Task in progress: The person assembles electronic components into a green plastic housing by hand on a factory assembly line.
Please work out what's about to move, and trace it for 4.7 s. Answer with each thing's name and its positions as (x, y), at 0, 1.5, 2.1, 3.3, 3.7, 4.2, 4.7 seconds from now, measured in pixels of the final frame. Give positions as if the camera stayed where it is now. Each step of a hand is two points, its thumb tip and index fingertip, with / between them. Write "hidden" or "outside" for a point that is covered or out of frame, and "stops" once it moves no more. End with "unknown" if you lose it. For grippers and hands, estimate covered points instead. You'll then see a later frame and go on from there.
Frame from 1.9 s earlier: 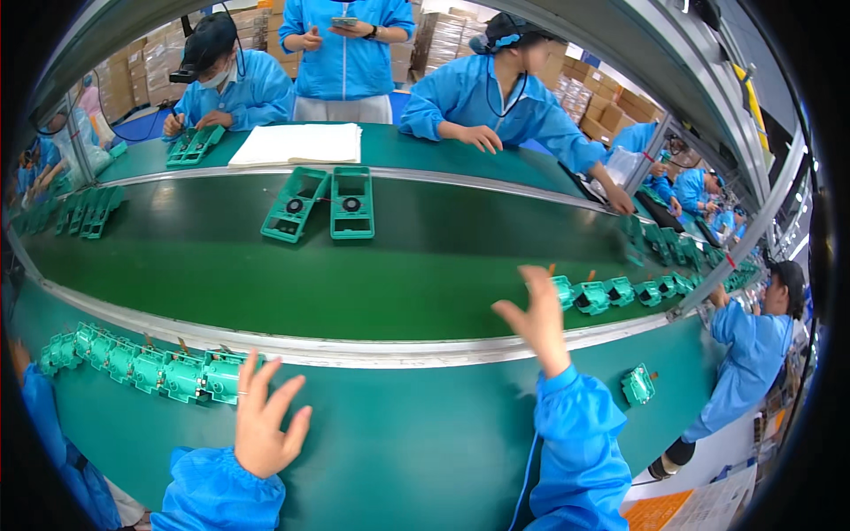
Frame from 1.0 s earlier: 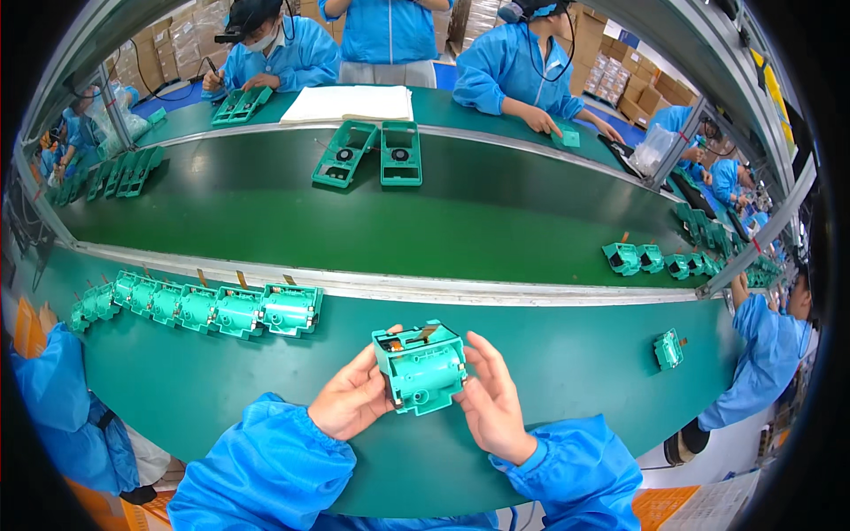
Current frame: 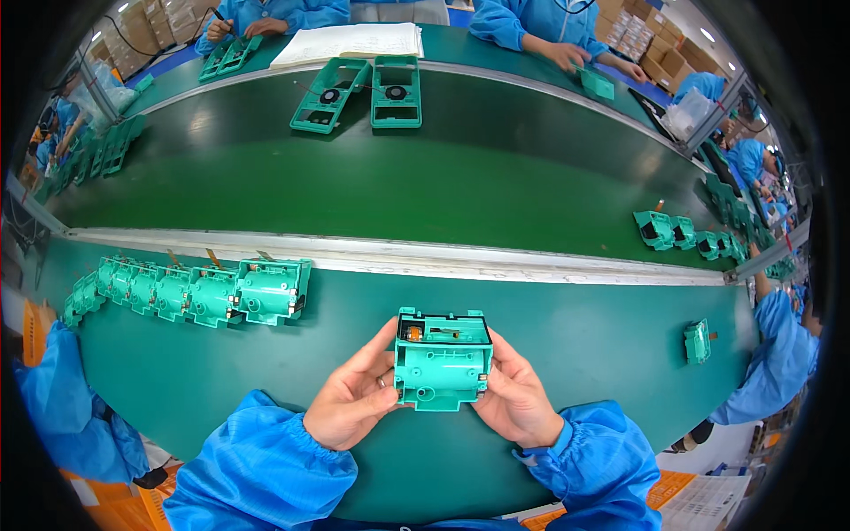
green plastic housing with ribbon cable: (442, 360) (428, 372) (427, 368) (431, 373) (433, 381) (389, 381) (406, 395)
left hand: (401, 391)/(396, 321) (434, 428)/(388, 349) (438, 427)/(389, 333) (427, 412)/(397, 341) (428, 409)/(408, 345) (336, 351)/(411, 347) (349, 398)/(400, 357)
right hand: (488, 367)/(466, 321) (464, 412)/(465, 365) (457, 410)/(454, 367) (464, 399)/(459, 353) (464, 406)/(455, 364) (475, 393)/(471, 373) (468, 389)/(464, 374)

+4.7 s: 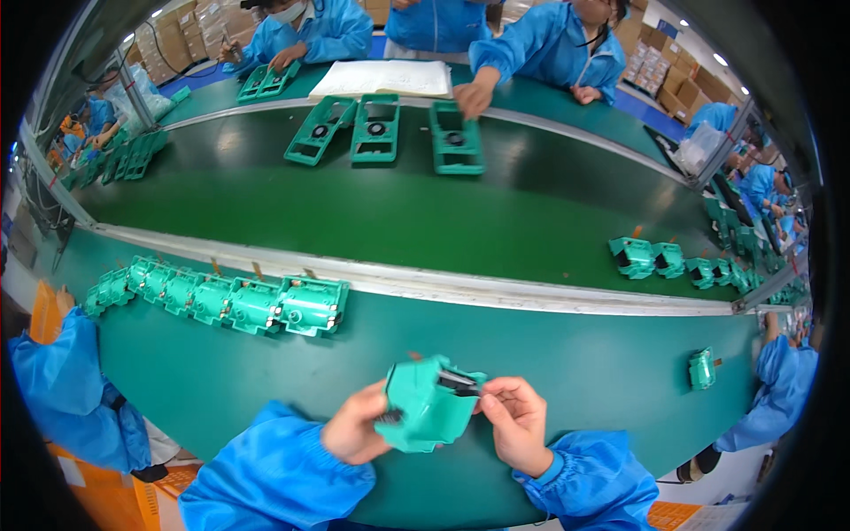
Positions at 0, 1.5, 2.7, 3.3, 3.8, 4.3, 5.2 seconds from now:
green plastic housing with ribbon cable: (430, 402) (178, 349) stops
green plastic housing with ribbon cable: (632, 258) (471, 355) (471, 358) (458, 393) (463, 393) (446, 385) (228, 371)
left hand: (383, 399)/(427, 369) (450, 399)/(420, 310) (439, 393)/(429, 316) (409, 368)/(455, 352) (402, 361)/(459, 354) (377, 349)/(453, 345) (239, 374)/(205, 347)
right hand: (485, 401)/(482, 388) (476, 405)/(519, 339) (514, 373)/(490, 323) (459, 441)/(513, 351) (470, 437)/(511, 358) outside outside

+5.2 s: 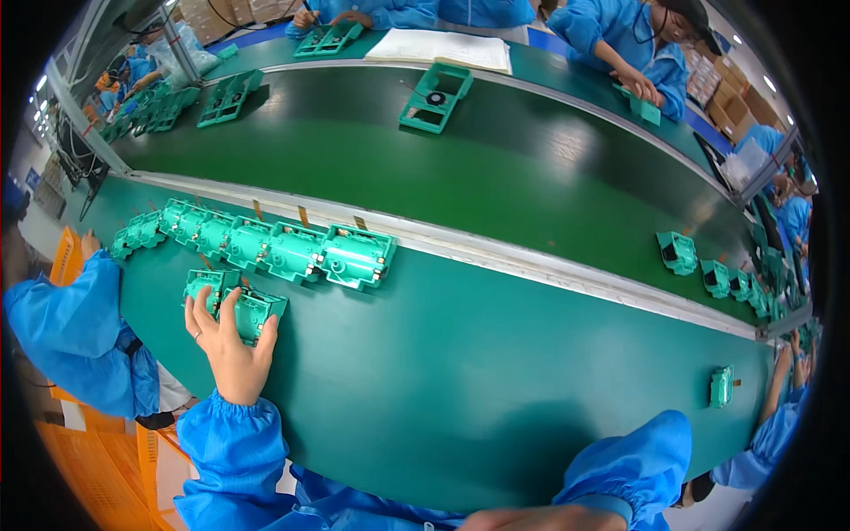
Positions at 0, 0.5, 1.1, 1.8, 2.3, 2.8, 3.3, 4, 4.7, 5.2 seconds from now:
green plastic housing with ribbon cable: (255, 316) (221, 305) stops
green plastic housing with ribbon cable: (677, 252) (677, 252) (556, 297) (524, 323) (527, 331) (530, 335) (521, 316) (528, 325) stops
left hand: (264, 322)/(233, 290) (235, 314)/(201, 274) (511, 369)/(489, 293) (480, 353)/(472, 279) (489, 369)/(475, 285) (489, 376)/(481, 288) (484, 365)/(467, 269) (488, 377)/(474, 277) (490, 383)/(466, 281) (489, 384)/(467, 279)
right hand: outside (657, 273)/(684, 252) (534, 338)/(599, 272) (544, 360)/(566, 312) (560, 343)/(544, 304) (562, 347)/(541, 308) (556, 348)/(549, 314) (547, 355)/(548, 314) stops

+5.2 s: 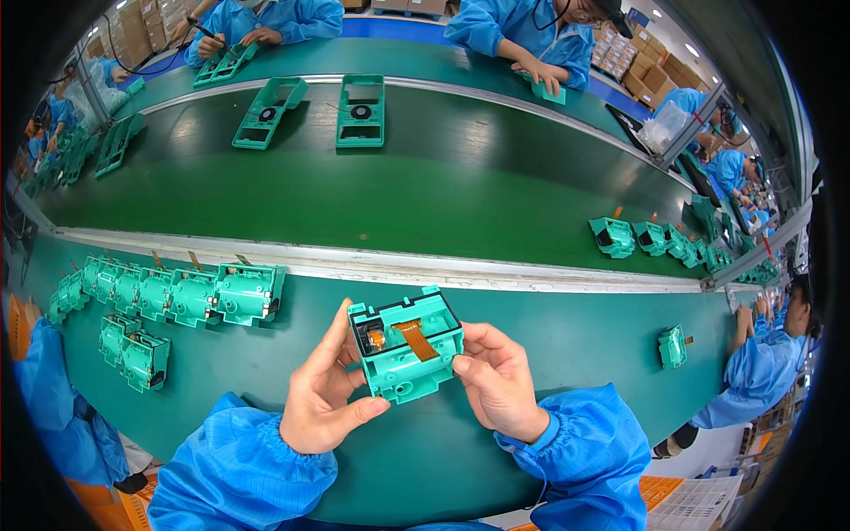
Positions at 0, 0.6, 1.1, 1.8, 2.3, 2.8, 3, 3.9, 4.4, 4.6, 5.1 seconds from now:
green plastic housing with ribbon cable: (405, 345) (402, 347) (406, 347) (398, 353) (384, 387) (227, 379) (190, 376) (176, 362) stops
green plastic housing with ribbon cable: (611, 238) (611, 238) (611, 238) (611, 238) (611, 238) (611, 238) (611, 238) (393, 356) (387, 356) (396, 352) (408, 363)
left hand: (388, 405)/(345, 301) (382, 402)/(345, 300) (379, 397)/(353, 301) (410, 417)/(364, 312) (309, 378)/(388, 363) (241, 417)/(201, 365) (209, 401)/(170, 356) (397, 397)/(355, 305) (382, 401)/(355, 304) unknown
right hand: (453, 365)/(446, 325) (453, 364)/(444, 326) (459, 342)/(434, 317) (435, 404)/(426, 371) (407, 441)/(441, 343) (478, 313)/(494, 271) (570, 244)/(607, 218) (430, 398)/(470, 320) (450, 389)/(461, 337) (458, 386)/(460, 338) (467, 360)/(438, 333)

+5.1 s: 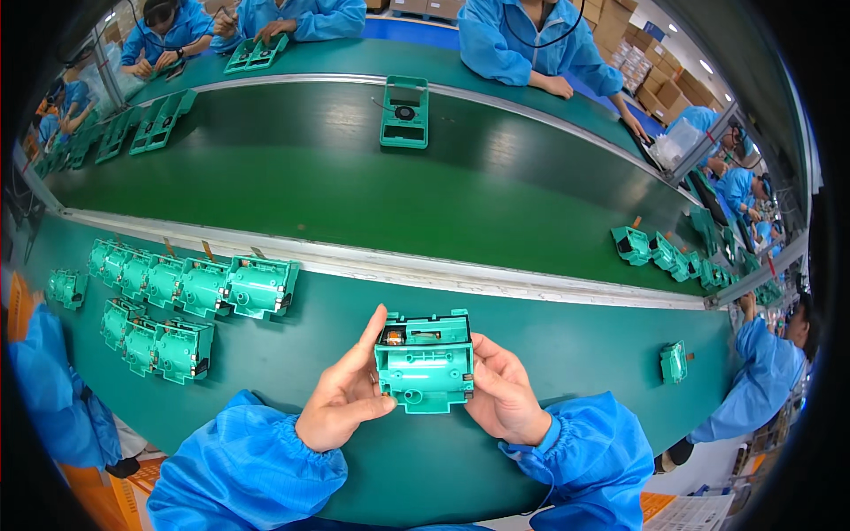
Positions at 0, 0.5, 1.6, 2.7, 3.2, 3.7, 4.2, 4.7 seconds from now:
green plastic housing with ribbon cable: (424, 361) (415, 363) (407, 373) (235, 370) (85, 307) stops
green plastic housing with ribbon cable: (631, 244) (631, 244) (631, 244) (631, 244) (631, 244) (603, 238) (446, 321) (409, 354)
left hand: (396, 404)/(382, 313) (419, 422)/(371, 311) (343, 361)/(412, 346) (252, 394)/(214, 346) (200, 370)/(151, 312) (387, 398)/(394, 349) (421, 391)/(382, 305) (387, 386)/(377, 303)
right hand: (475, 363)/(449, 335) (465, 378)/(442, 335) (423, 436)/(479, 341) (437, 402)/(449, 354) (457, 368)/(470, 334) (592, 251)/(632, 236) (438, 359)/(496, 287) (458, 376)/(470, 330)

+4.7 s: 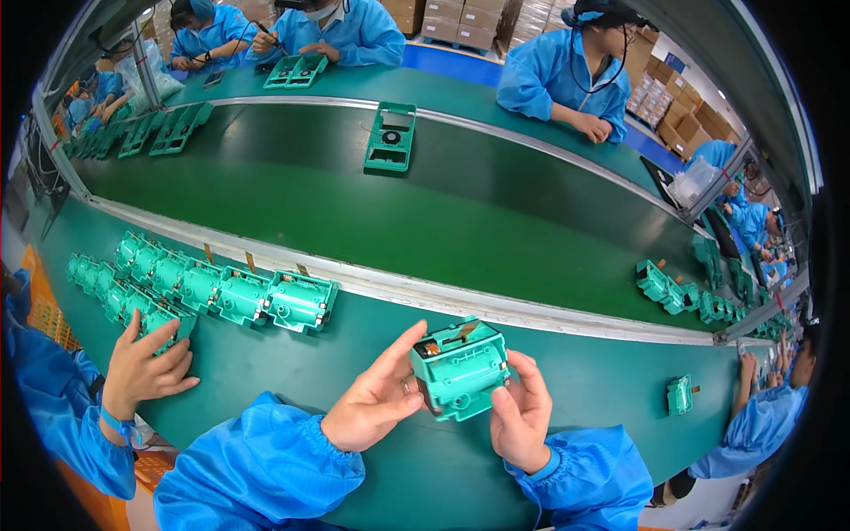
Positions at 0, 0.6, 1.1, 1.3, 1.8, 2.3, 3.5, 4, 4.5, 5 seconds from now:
green plastic housing with ribbon cable: (460, 369) (467, 362) (465, 363) (453, 362) (432, 375) stops
left hand: (425, 402)/(417, 325) (428, 409)/(414, 320) (424, 405)/(413, 321) (438, 406)/(414, 325) (433, 409)/(425, 357) (435, 415)/(433, 375) (440, 416)/(433, 382) stops
right hand: (489, 396)/(503, 354) (487, 404)/(504, 362) (494, 388)/(492, 373) (479, 391)/(476, 385) (461, 395)/(454, 400) (460, 410)/(454, 411) (466, 408)/(463, 413) (465, 409)/(463, 415) (453, 419)/(458, 395) (451, 415)/(457, 390)

